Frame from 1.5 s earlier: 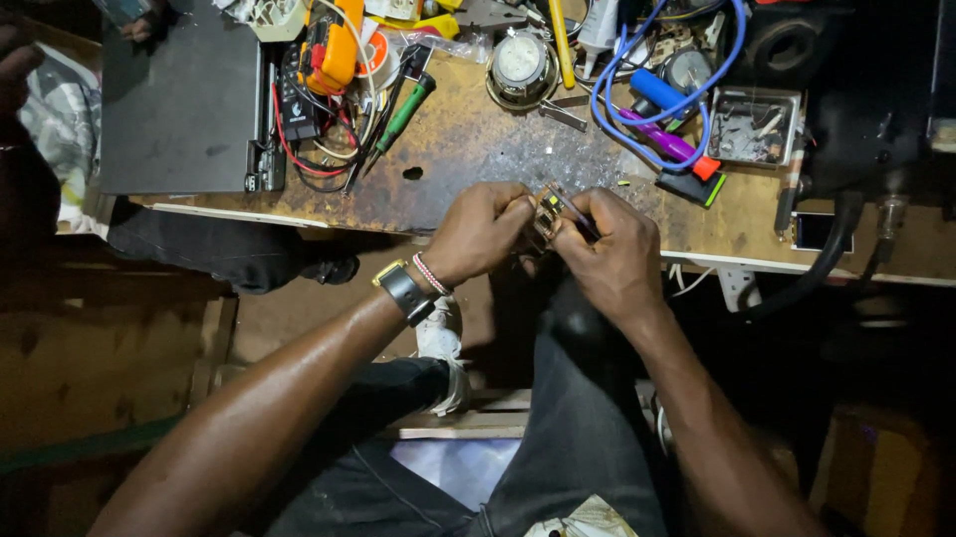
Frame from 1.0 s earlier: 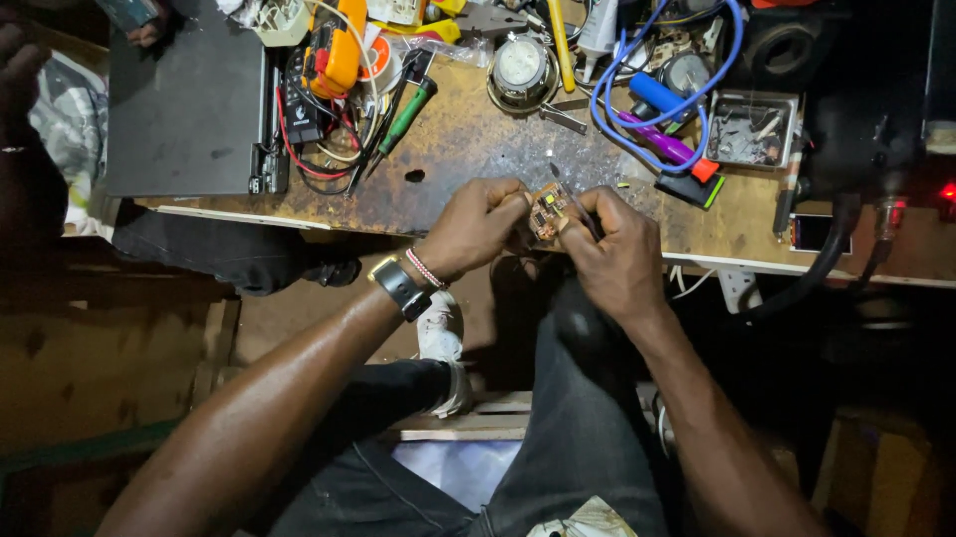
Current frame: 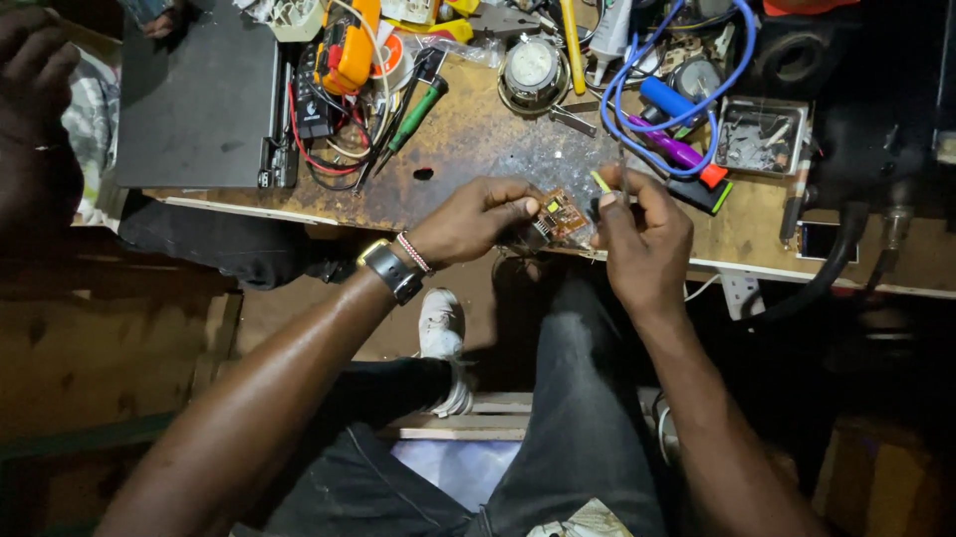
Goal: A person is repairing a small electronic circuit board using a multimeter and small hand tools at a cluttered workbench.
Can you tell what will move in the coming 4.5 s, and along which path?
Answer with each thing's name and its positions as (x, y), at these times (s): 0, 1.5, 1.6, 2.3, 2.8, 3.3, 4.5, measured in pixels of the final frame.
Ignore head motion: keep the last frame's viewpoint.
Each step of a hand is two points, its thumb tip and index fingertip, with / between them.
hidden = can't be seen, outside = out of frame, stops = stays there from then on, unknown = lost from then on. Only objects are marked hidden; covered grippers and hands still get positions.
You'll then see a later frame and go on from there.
small circuit board: (559, 216) (563, 214) (563, 213) (562, 211) (644, 184) (720, 172) (610, 186)
metal tweezers: (623, 173) (671, 180) (691, 180) hidden hidden (786, 153) (650, 164)
small yellow strip: (600, 182) (617, 191) (617, 191) (617, 191) hidden hidden hidden
left hand: (539, 207)/(553, 218) (542, 210)/(555, 221) (544, 210)/(557, 221) (531, 206)/(541, 218) (565, 177)/(576, 210) (651, 198)/(626, 163) (548, 147)/(529, 166)
right hand: (612, 202)/(609, 173) (643, 191)/(639, 169) (659, 187)/(655, 173) (642, 184)/(636, 174) (677, 175)/(672, 174) (759, 163)/(747, 164) (635, 181)/(632, 170)

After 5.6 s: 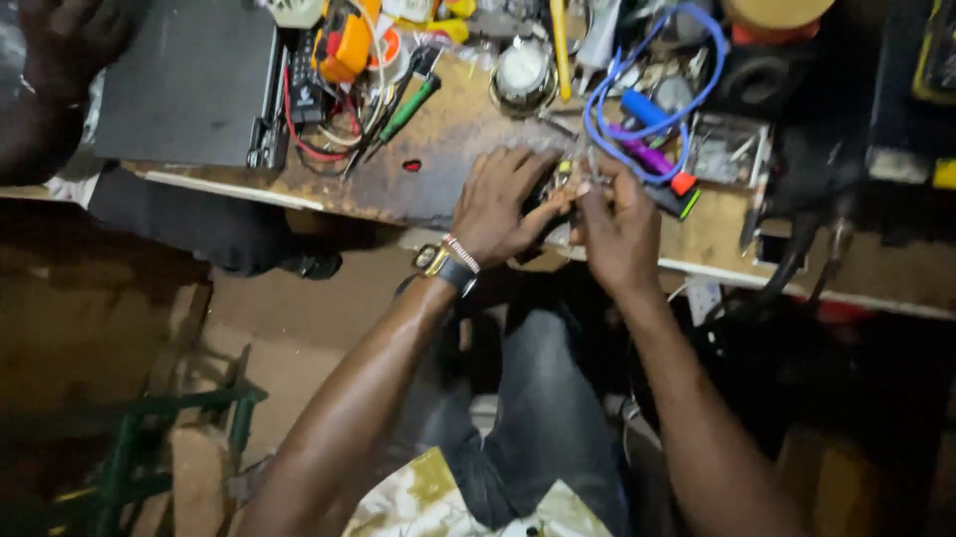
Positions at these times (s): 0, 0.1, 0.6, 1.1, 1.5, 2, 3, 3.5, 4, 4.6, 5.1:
small circuit board: (566, 179) (559, 180) (498, 176) (502, 180) stops
metal tweezers: (593, 167) (583, 170) (554, 181) (526, 192) (528, 189) (532, 193) (531, 191) (528, 193) stops
left hand: (569, 205)/(558, 155) (560, 201)/(555, 155) (495, 192)/(499, 152) (497, 195)/(496, 159) (495, 193)/(500, 160) stops
right hand: (590, 187)/(585, 162) (584, 185)/(579, 166) (575, 203)/(560, 184) (549, 217)/(541, 193) (552, 212)/(544, 195) (562, 212)/(552, 200) (564, 218)/(554, 203) (556, 221)/(549, 204) (548, 224)/(544, 201) (551, 215)/(543, 200) (550, 224)/(549, 211)

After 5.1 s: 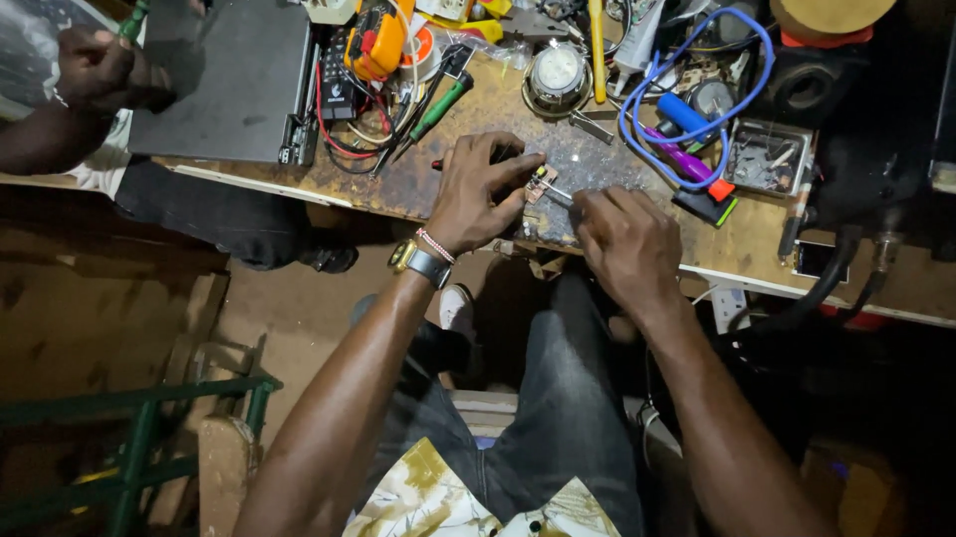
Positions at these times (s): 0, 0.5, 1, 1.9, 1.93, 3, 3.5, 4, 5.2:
left hand: (522, 193)/(539, 162) (524, 192)/(539, 161) (526, 193)/(542, 160) (529, 189)/(540, 159) (529, 189)/(540, 159) (540, 193)/(534, 157) stops

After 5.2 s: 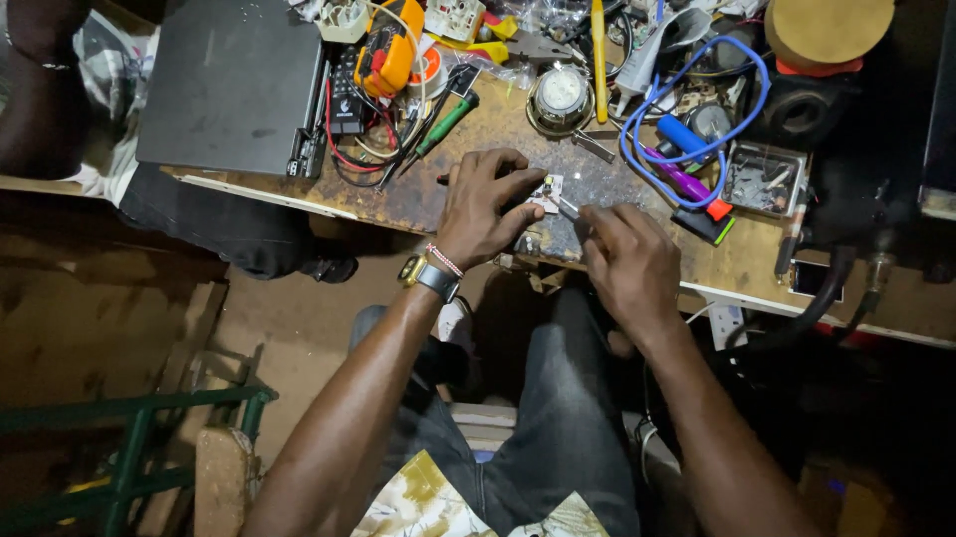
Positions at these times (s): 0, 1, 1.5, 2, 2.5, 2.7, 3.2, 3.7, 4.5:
right hand: (594, 242)/(584, 214) (595, 240)/(591, 221) (599, 234)/(589, 214) (596, 243)/(585, 220) (595, 241)/(587, 220) (595, 238)/(587, 220) (598, 232)/(590, 209) (590, 223)/(583, 210) (583, 229)/(579, 207)

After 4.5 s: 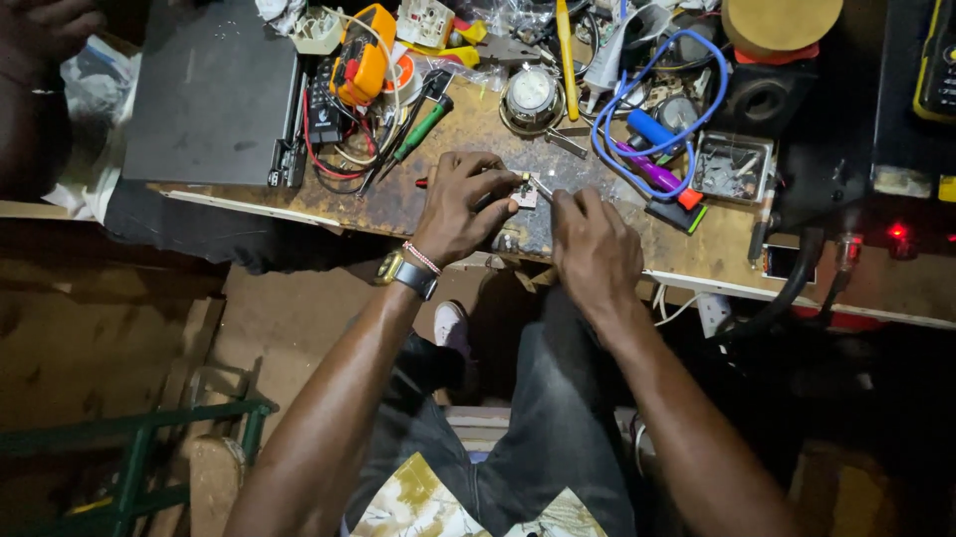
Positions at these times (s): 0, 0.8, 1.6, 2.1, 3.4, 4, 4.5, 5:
metal tweezers: (542, 189) (549, 200) (545, 215) (549, 201) (547, 198) (549, 203) (552, 199) (564, 196)
left hand: (518, 203)/(515, 181) (518, 205)/(516, 185) (516, 205)/(513, 183) (514, 205)/(520, 178) (510, 204)/(524, 179) (498, 204)/(524, 187) (503, 198)/(523, 170) (510, 194)/(517, 182)
right hand: (562, 226)/(556, 205) (569, 226)/(568, 211) (572, 224)/(559, 214) (570, 232)/(566, 216) (570, 228)/(567, 218) (573, 234)/(567, 216) (578, 216)/(567, 202) (578, 208)/(576, 194)

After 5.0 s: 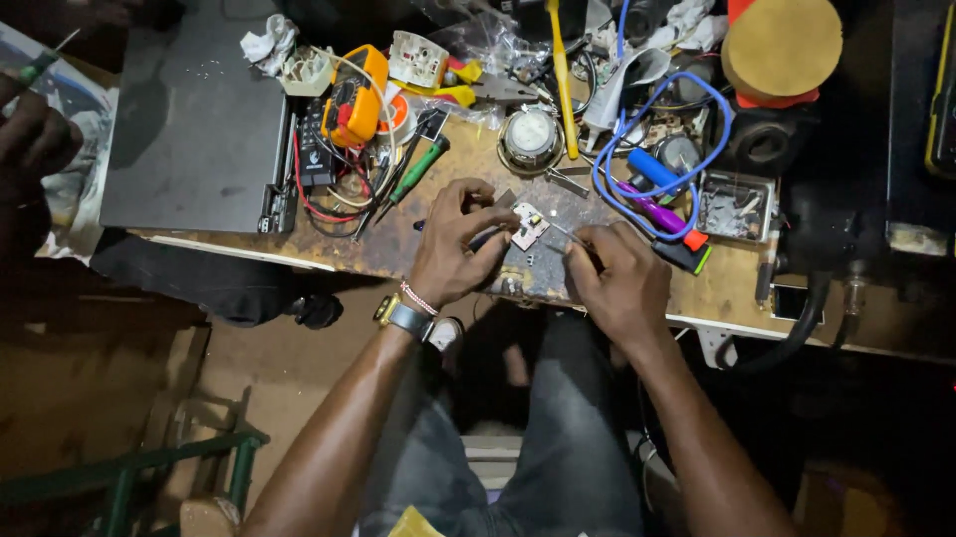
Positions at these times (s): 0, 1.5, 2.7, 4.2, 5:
metal tweezers: (565, 233) (557, 245) (543, 243) (526, 247) (527, 249)
left hand: (509, 231)/(516, 219) (500, 242)/(496, 247) (505, 230)/(503, 220) (510, 222)/(507, 242) (512, 229)/(513, 238)
right hand: (579, 246)/(576, 231) (571, 251)/(574, 258) (563, 256)/(557, 241) (545, 254)/(549, 255) (547, 245)/(560, 255)

